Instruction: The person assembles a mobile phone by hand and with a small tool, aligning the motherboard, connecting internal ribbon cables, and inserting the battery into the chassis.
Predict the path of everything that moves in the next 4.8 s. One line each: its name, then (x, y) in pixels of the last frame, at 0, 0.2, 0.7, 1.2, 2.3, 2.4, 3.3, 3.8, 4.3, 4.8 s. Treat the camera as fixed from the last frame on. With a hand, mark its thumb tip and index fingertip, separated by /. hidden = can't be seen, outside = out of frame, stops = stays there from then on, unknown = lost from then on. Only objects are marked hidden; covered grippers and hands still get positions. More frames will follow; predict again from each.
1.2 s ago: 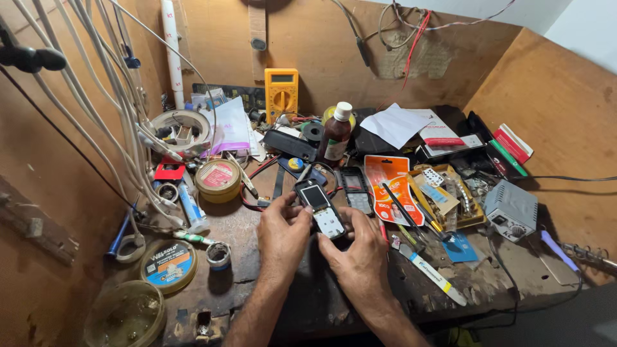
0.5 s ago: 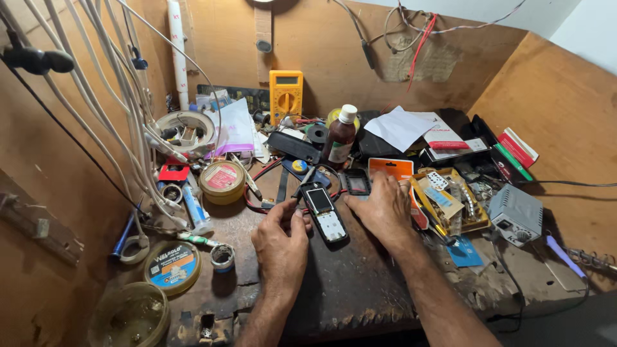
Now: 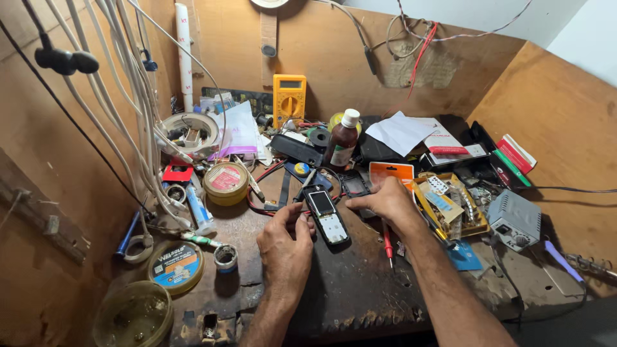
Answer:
black mobile phone body: (326, 216) (326, 217) (327, 216) (325, 217) (320, 214) (320, 212) (330, 203) (324, 198) (322, 197) (325, 206)
dark phone front cover with keypad: (359, 191) (361, 191) (376, 183) hidden (318, 209) (319, 207) (333, 194) (328, 187) hidden hidden
left hand: (301, 216)/(301, 206) (301, 216)/(300, 205) (300, 215)/(299, 204) (300, 215)/(299, 205) (297, 214)/(296, 204) (297, 214)/(296, 204) (316, 191)/(316, 181) (312, 190)/(303, 171) (307, 188)/(295, 178) (308, 185)/(303, 180)
right hand: (352, 206)/(366, 205) (355, 201)/(367, 198) (387, 182)/(375, 184) (341, 203)/(345, 197) (313, 223)/(329, 204) (313, 222)/(329, 203) (343, 202)/(339, 196) (339, 213)/(339, 196) (350, 207)/(342, 199) (348, 207)/(335, 204)

